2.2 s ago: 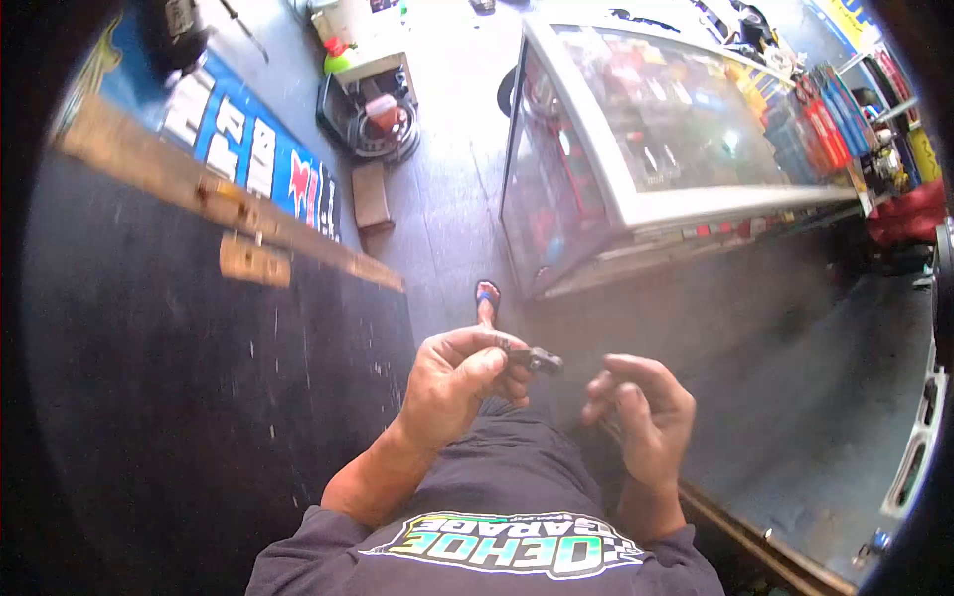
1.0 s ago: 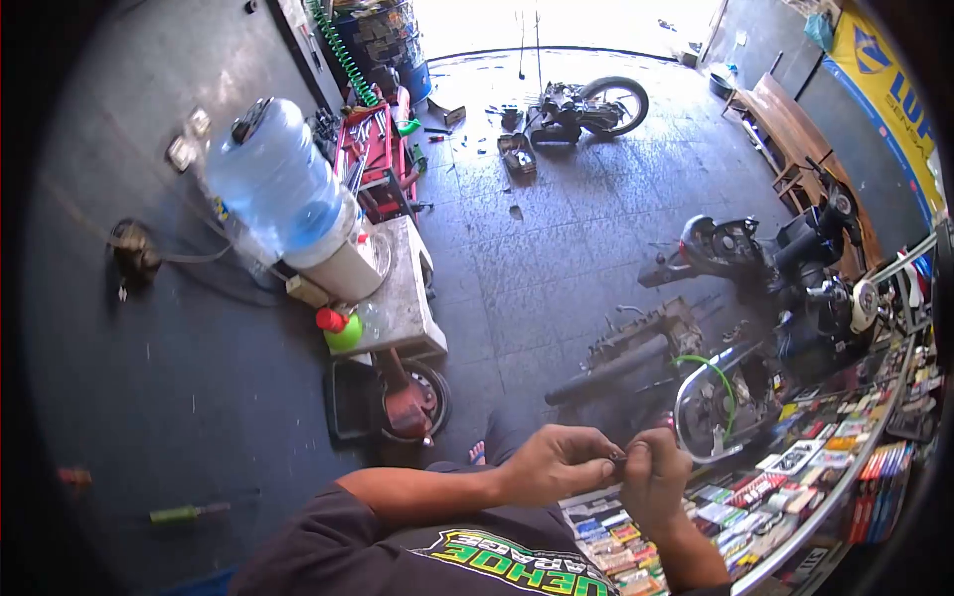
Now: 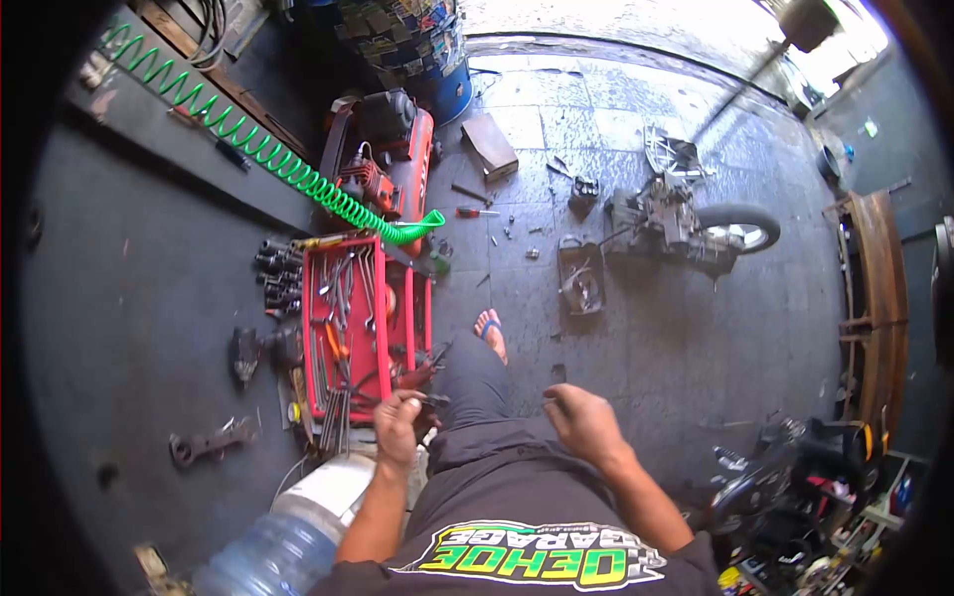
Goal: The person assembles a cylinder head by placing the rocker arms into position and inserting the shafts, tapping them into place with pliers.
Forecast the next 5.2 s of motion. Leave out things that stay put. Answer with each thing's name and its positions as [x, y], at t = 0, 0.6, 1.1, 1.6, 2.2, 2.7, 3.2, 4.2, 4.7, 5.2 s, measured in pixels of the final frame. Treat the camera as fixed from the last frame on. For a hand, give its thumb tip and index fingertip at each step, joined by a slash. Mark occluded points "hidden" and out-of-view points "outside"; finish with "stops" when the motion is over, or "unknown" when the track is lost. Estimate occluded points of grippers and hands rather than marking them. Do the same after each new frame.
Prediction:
metal rocker arm with roller: [429, 399] [385, 219] [530, 27] [611, 40] [590, 91] [578, 185] [548, 189] [573, 189] stops
left hand: [416, 399]/[424, 396] [368, 212]/[376, 210] [521, 22]/[526, 26] [609, 30]/[611, 37] [595, 88]/[591, 94] [574, 181]/[576, 183] [545, 187]/[549, 190] [569, 186]/[570, 187] stops
right hand: [553, 407]/[556, 394] [612, 244]/[615, 248] [613, 168]/[609, 173] [620, 48]/[615, 50] [591, 92]/[590, 99] [580, 186]/[582, 188] [553, 190]/[557, 193] [569, 191]/[571, 193] [570, 191]/[572, 190] [571, 187]/[572, 185]

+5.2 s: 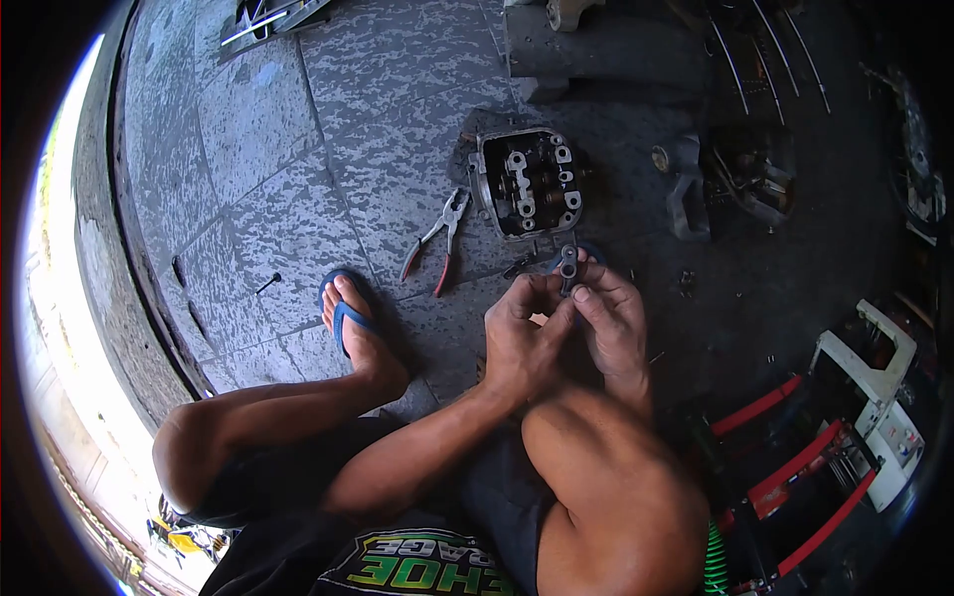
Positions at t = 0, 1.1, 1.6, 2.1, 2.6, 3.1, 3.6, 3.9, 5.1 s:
metal rocker arm with roller: [568, 270] [465, 294] [473, 290] [499, 291] [557, 303] [571, 313] [572, 317] [582, 321] [559, 315]
steel rocker shaft: [634, 281] [634, 281] [634, 281] [637, 282] [622, 315] [607, 328] [598, 330] [598, 337] [569, 328]
left hand: [572, 299]/[558, 283] [467, 291]/[479, 290] [470, 282]/[480, 274] [485, 279]/[505, 278] [542, 294]/[568, 290] [562, 305]/[584, 304] [574, 316]/[581, 308] [585, 330]/[588, 315] [562, 317]/[563, 315]
right hand: [582, 286]/[564, 278] [522, 279]/[521, 262] [657, 331]/[663, 324] [637, 284]/[653, 271] [626, 317]/[629, 302] [610, 334]/[617, 316] [607, 341]/[614, 327] [599, 345]/[597, 343] [579, 334]/[575, 333]

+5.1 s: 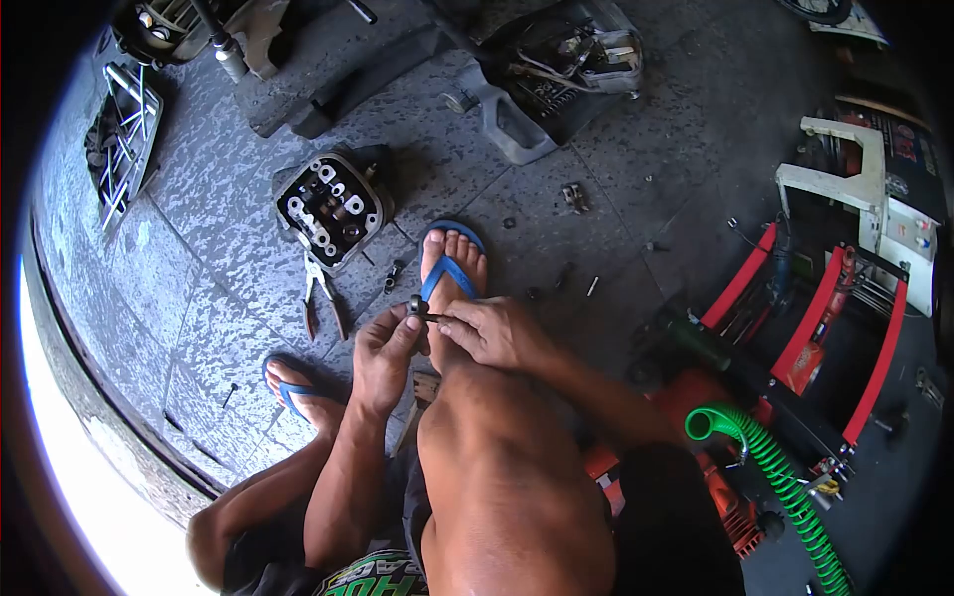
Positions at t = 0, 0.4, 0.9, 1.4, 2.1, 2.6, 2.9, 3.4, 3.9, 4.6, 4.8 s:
metal rocker arm with roller: [417, 311] [419, 311] [420, 310] [439, 311] [439, 302] [359, 402] [270, 528] [279, 522] [278, 525] [276, 507] [279, 509]
dark metal rocker arm: [392, 276] [392, 276] [392, 276] [392, 276] [375, 276] [321, 391] [274, 490] [274, 517] [290, 493] [280, 492] [281, 494]
steel rocker shaft: [438, 317] [438, 318] [437, 316] [457, 308] [459, 299] [393, 384] [289, 530] [291, 519] [300, 524] [297, 509] [295, 508]
left hand: [416, 314]/[426, 309] [419, 314]/[428, 308] [418, 313]/[428, 307] [385, 304]/[385, 291] [390, 280]/[381, 279] [320, 410]/[286, 392] [276, 513]/[240, 489] [248, 522]/[225, 499] [237, 485]/[246, 470] [248, 510]/[256, 479] [252, 516]/[260, 480]
right hand: [445, 320]/[451, 319] [444, 320]/[450, 320] [442, 318]/[447, 318] [460, 308]/[456, 307] [460, 302]/[454, 303] [379, 417]/[394, 383] [279, 562]/[284, 527] [283, 547]/[297, 520] [286, 547]/[295, 523] [294, 537]/[290, 507] [291, 533]/[289, 506]

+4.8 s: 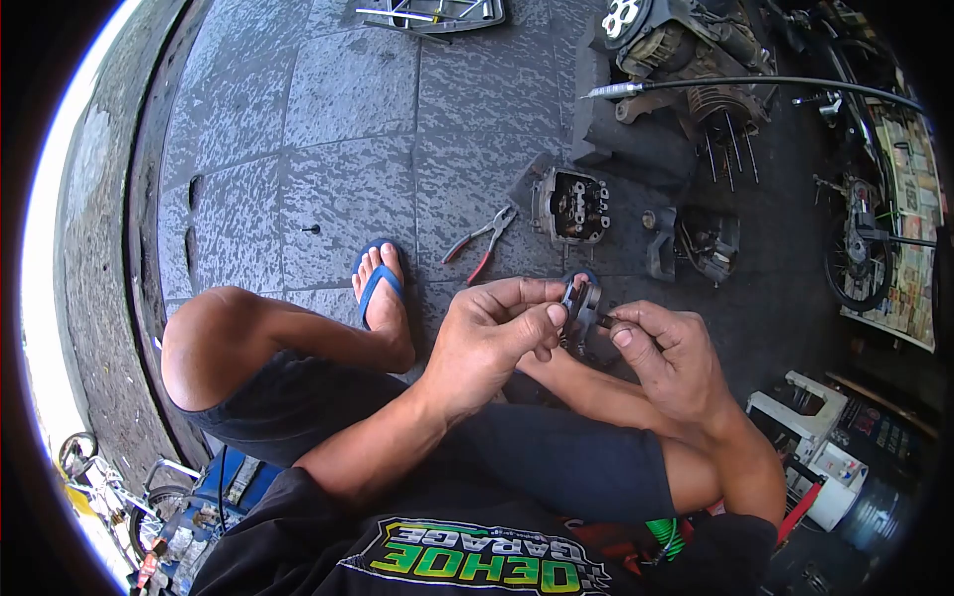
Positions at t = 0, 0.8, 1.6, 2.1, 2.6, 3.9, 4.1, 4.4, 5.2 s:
metal rocker arm with roller: [587, 316] [586, 323] [584, 323] [582, 324] [587, 317] [596, 330] [605, 312] [623, 250] [580, 249]
dark metal rocker arm: [569, 313] [565, 323] [564, 321] [566, 327] [580, 331] [582, 339] [578, 316] [512, 292] hidden
steel rocker shaft: [608, 322] [606, 331] [603, 324] [601, 326] [610, 312] [614, 326] [623, 311] [637, 259] [589, 265]
left hand: [558, 304]/[565, 291] [563, 313]/[567, 320] [562, 308]/[561, 320] [565, 304]/[566, 319] [579, 325]/[575, 328] [581, 313]/[580, 330] [581, 304]/[573, 321] [518, 290]/[505, 294] [580, 238]/[572, 241]
right hand: [620, 329]/[610, 316] [618, 335]/[607, 324] [615, 323]/[607, 329] [614, 325]/[605, 336] [624, 299]/[608, 301] [634, 332]/[621, 319] [637, 316]/[629, 308] [637, 263]/[626, 265] [596, 265]/[586, 268]

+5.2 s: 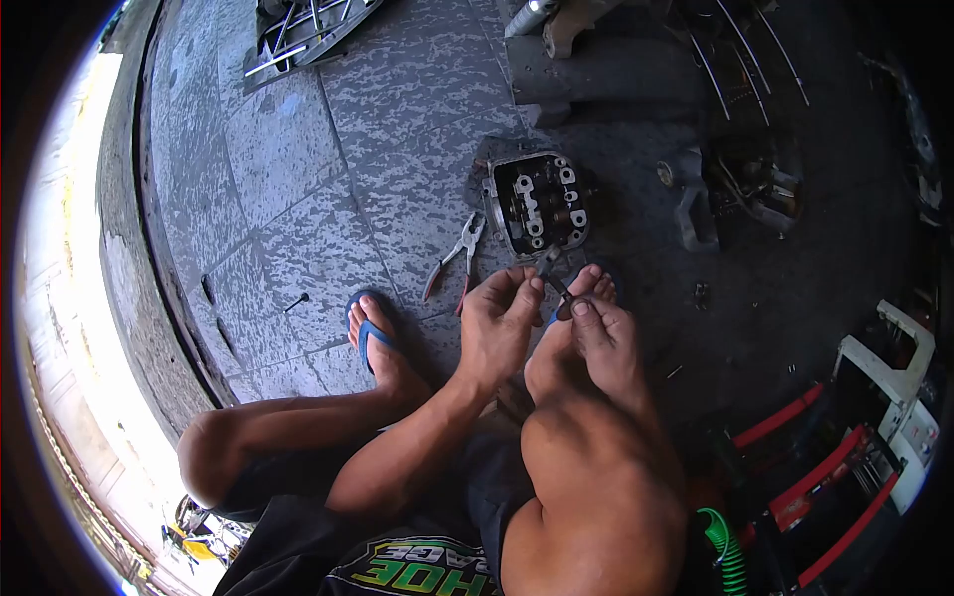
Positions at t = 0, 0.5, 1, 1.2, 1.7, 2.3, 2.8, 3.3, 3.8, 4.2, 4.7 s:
metal rocker arm with roller: [553, 285] [583, 300] [603, 324] [604, 324] [585, 303] [558, 258] [550, 228] [556, 222] stops
steel rocker shaft: [571, 301] [620, 273] [642, 314] [649, 310] [605, 281] [584, 267] [578, 238] [605, 246] [583, 274] [555, 278] [496, 239]
left hand: [541, 278]/[540, 275] [564, 311]/[563, 295] [575, 342]/[579, 317] [580, 350]/[582, 317] [574, 321]/[579, 319] [557, 287]/[547, 273] [563, 248]/[553, 245] [560, 253]/[547, 254] [552, 295]/[548, 292] [534, 299]/[531, 290] [475, 256]/[470, 247]
right hand: [578, 303]/[571, 303] [598, 313]/[600, 274] [618, 328]/[613, 297] [620, 325]/[618, 298] [606, 285]/[598, 284] [588, 271]/[575, 269] [579, 250]/[564, 233] [604, 259]/[587, 246] [583, 284]/[569, 273] [550, 285]/[541, 274] [586, 243]/[573, 240]

